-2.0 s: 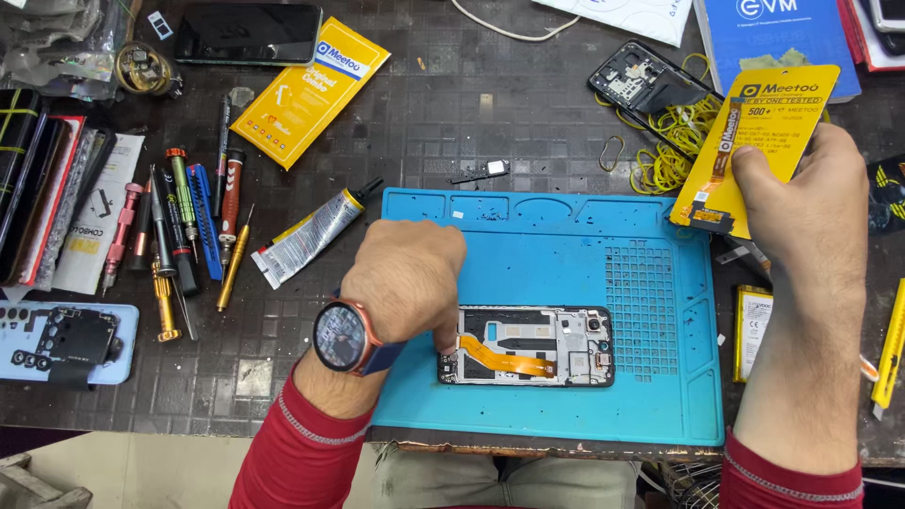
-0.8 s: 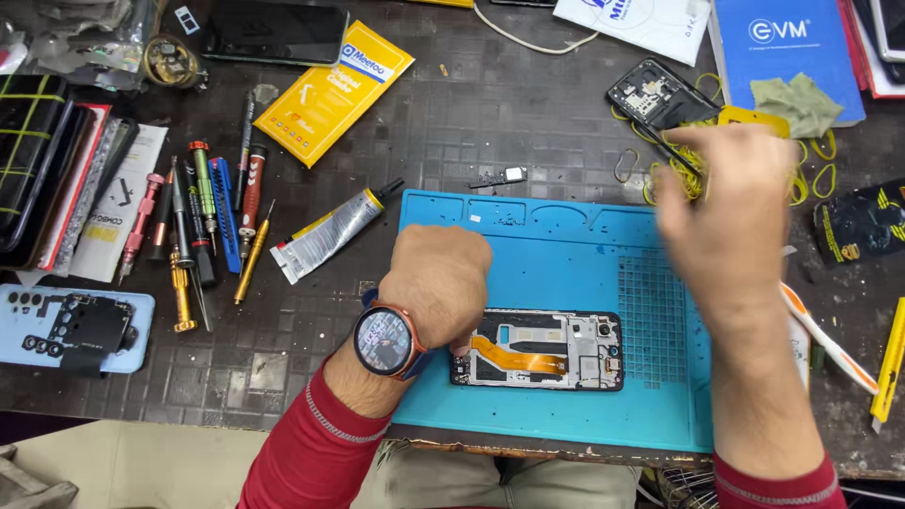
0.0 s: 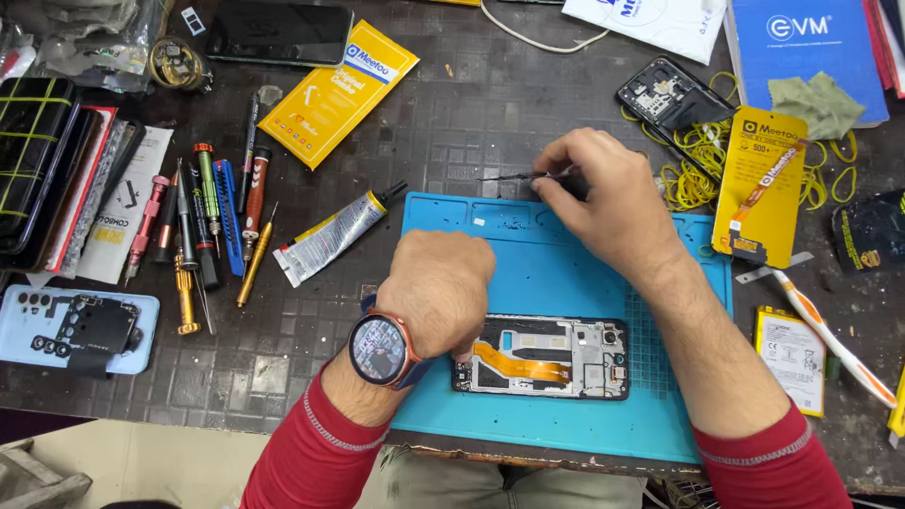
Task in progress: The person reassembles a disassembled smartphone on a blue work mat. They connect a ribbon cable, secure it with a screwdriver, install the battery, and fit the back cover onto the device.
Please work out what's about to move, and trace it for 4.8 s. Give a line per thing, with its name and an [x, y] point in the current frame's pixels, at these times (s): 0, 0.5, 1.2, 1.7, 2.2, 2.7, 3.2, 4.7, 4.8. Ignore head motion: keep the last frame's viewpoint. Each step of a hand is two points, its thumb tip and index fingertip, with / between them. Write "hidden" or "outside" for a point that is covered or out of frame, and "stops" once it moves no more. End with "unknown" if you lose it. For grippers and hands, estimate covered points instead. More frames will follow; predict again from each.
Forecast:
small black speaker module: [520, 175] [546, 169] [550, 174] [611, 171] [691, 257] [684, 272] [685, 275] [682, 260] [684, 263]
white and orange toothbrush: [829, 332] [829, 332] [829, 332] [829, 332] [825, 315] [850, 346] [723, 334] [733, 333] [730, 324]
left hand: [454, 355]/[457, 307] [454, 356]/[458, 304] [495, 344]/[492, 268] [608, 182]/[609, 163] [670, 269]/[703, 253] [664, 283]/[686, 289] [673, 290]/[691, 296] [670, 278]/[695, 280] [671, 279]/[694, 279]
right hand: [540, 185]/[548, 167] [561, 184]/[578, 170] [576, 185]/[598, 170] [602, 181]/[639, 173] [780, 277]/[834, 266] [822, 339]/[850, 323] [711, 360]/[743, 323] [716, 374]/[752, 339] [716, 356]/[754, 327]

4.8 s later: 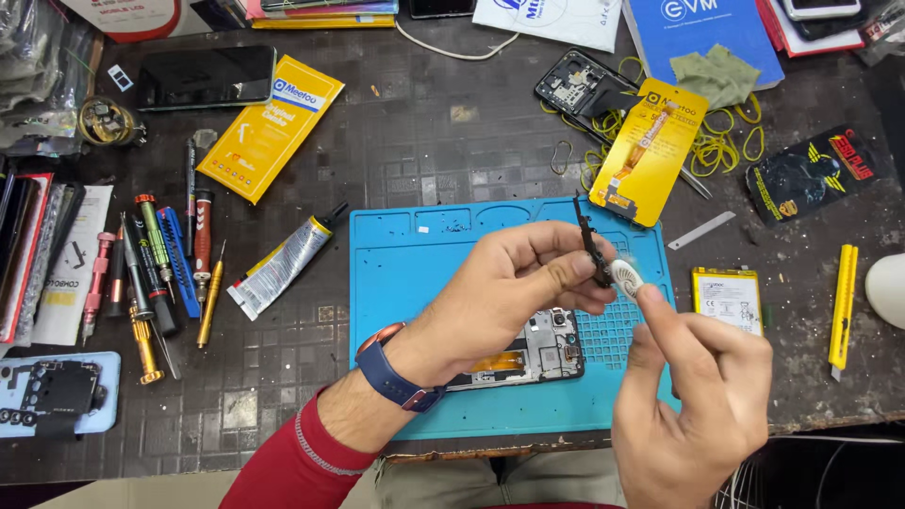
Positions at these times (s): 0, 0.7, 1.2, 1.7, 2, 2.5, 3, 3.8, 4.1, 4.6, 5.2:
small black speaker module: [590, 243] [588, 242] [585, 242] [587, 235] [578, 230] [594, 330] [552, 362] [568, 386] [511, 386] [459, 379] [412, 366]
white and orange toothbrush: [641, 293] [632, 290] [627, 291] [658, 341] [740, 315] [749, 268] [758, 299] stops
left hand: [581, 260]/[607, 256] [583, 259]/[605, 254] [581, 257]/[601, 254] [577, 251]/[602, 248] [567, 245]/[598, 237] [568, 322]/[597, 297] [546, 362]/[567, 333] [406, 386]/[397, 365] [412, 405]/[398, 372] [417, 413]/[408, 372] [381, 402]/[398, 376]
right hand: [639, 325]/[659, 292] [636, 325]/[644, 297] [634, 327]/[647, 293] [643, 357]/[660, 317] [729, 332]/[740, 290] [722, 311]/[753, 274] [559, 383]/[560, 348] [574, 389]/[580, 346] [497, 419]/[523, 336] [447, 424]/[464, 326] [417, 409]/[408, 324]

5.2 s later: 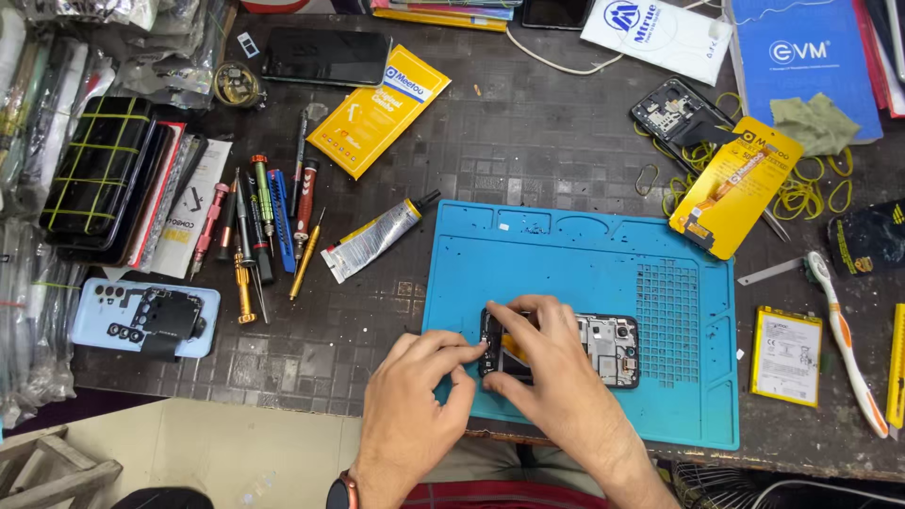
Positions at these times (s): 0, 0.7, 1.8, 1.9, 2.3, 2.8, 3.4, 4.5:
left hand: [461, 371]/[477, 350] [482, 351]/[470, 352] [488, 352]/[472, 350] [491, 354]/[472, 348] [495, 352]/[473, 344] [493, 350]/[472, 347] [489, 346]/[475, 345] [485, 342]/[466, 349]

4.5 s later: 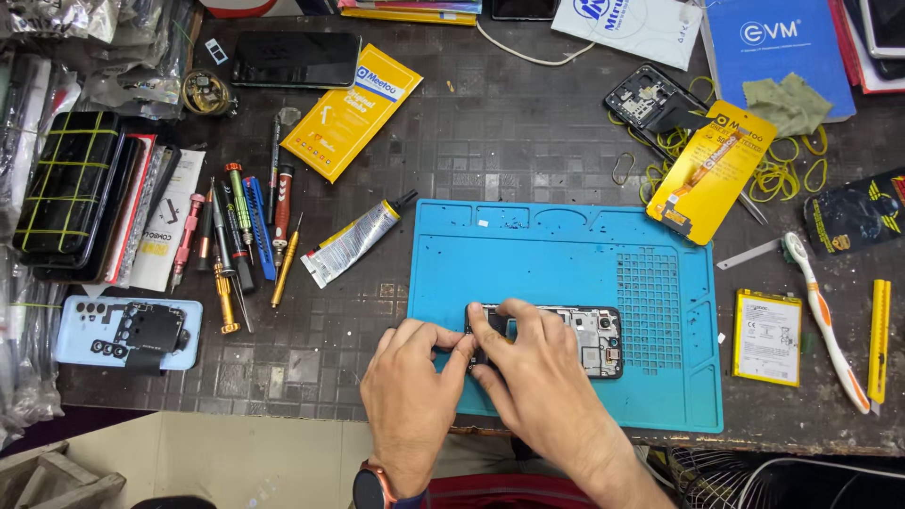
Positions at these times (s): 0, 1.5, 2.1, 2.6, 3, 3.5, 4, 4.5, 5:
small black speaker module: [477, 336] hidden hidden [579, 379] [589, 372] [587, 367] [559, 343] [584, 337] [584, 338]
open smartphone frame with orange ribbon cable: [544, 341] [571, 377] [582, 404] [571, 426] [579, 426] [575, 426] [517, 391] [516, 360] [517, 356]
left hand: [471, 340]/[453, 348] [539, 384]/[526, 359] [548, 419]/[536, 403] [546, 399]/[533, 389] [558, 411]/[550, 371] [565, 399]/[549, 361] [533, 341]/[533, 324] [569, 326]/[570, 304] [569, 326]/[567, 301]
right hand: [479, 374]/[473, 310] [567, 362]/[561, 347] [617, 387]/[615, 372] [611, 380]/[611, 370] [619, 375]/[625, 370] [617, 371]/[625, 372] [578, 364]/[589, 376] [592, 368]/[605, 374] [597, 373]/[608, 371]

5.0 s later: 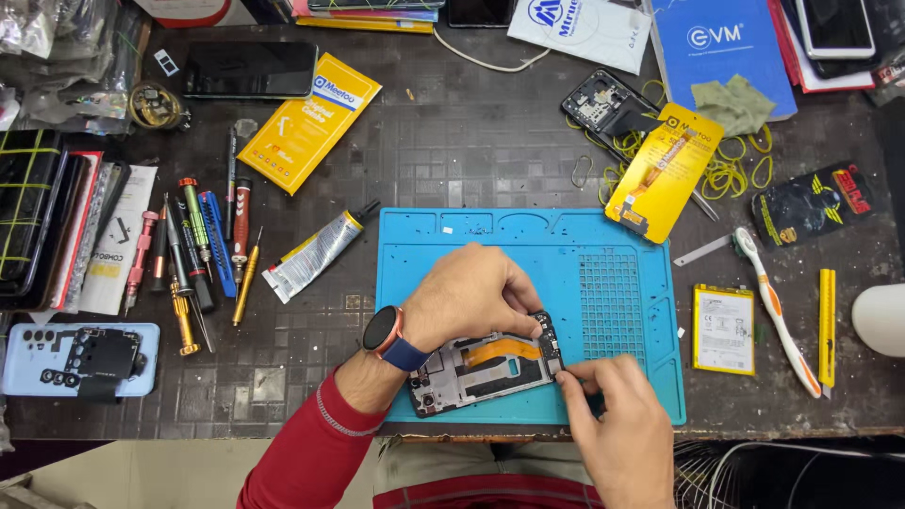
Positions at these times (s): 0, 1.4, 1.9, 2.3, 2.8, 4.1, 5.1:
silver-gray precision screwdriver: [177, 260] [177, 260] [177, 260] [177, 260] [177, 260] [156, 248] [124, 258]
left hand: [532, 332]/[530, 307] [534, 332]/[527, 308] [534, 328]/[526, 311] [531, 332]/[524, 315] [530, 336]/[525, 307] [160, 288]/[146, 281] [127, 281]/[108, 253]
right hand: [562, 378]/[573, 375] [651, 365]/[662, 352] [604, 349]/[611, 336] [597, 352]/[607, 341] [596, 353]/[605, 345] [593, 354]/[600, 345] [587, 351]/[600, 339]

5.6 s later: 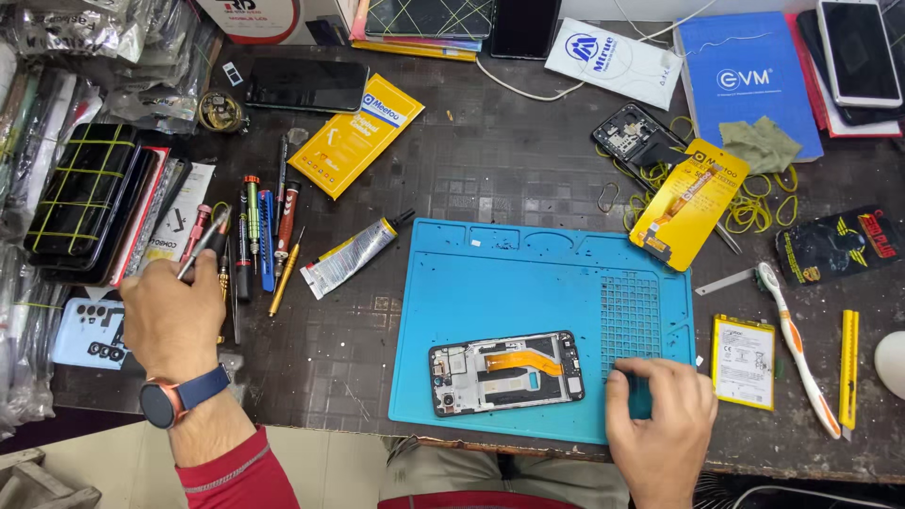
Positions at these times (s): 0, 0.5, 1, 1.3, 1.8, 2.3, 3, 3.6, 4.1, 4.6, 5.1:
silver-gray precision screwdriver: [198, 247] [201, 250] [198, 250] [195, 249] [156, 222] [23, 250] [95, 244] [139, 240] [566, 383] [691, 296] [562, 182]
black and copper screwdriver: [212, 238] [215, 236] [215, 235] [214, 233] [186, 208] [66, 229] [181, 246] [201, 261] [212, 267] stops
left hand: [202, 257]/[185, 281] [213, 250]/[190, 259] [212, 248]/[189, 245] [214, 252]/[188, 250] [157, 235]/[160, 240] [96, 224]/[77, 220] [207, 269]/[120, 267] [192, 233]/[184, 256] [570, 357]/[619, 358] [557, 283]/[556, 258] [487, 205]/[483, 199]
right hand: [616, 376]/[626, 368] [616, 377]/[626, 369] [618, 378]/[625, 370] [618, 377]/[625, 369] [618, 377]/[626, 369] [617, 376]/[625, 369] [619, 376]/[626, 370] [617, 377]/[627, 369] [562, 405]/[592, 403] [655, 280]/[677, 285] [550, 199]/[602, 136]

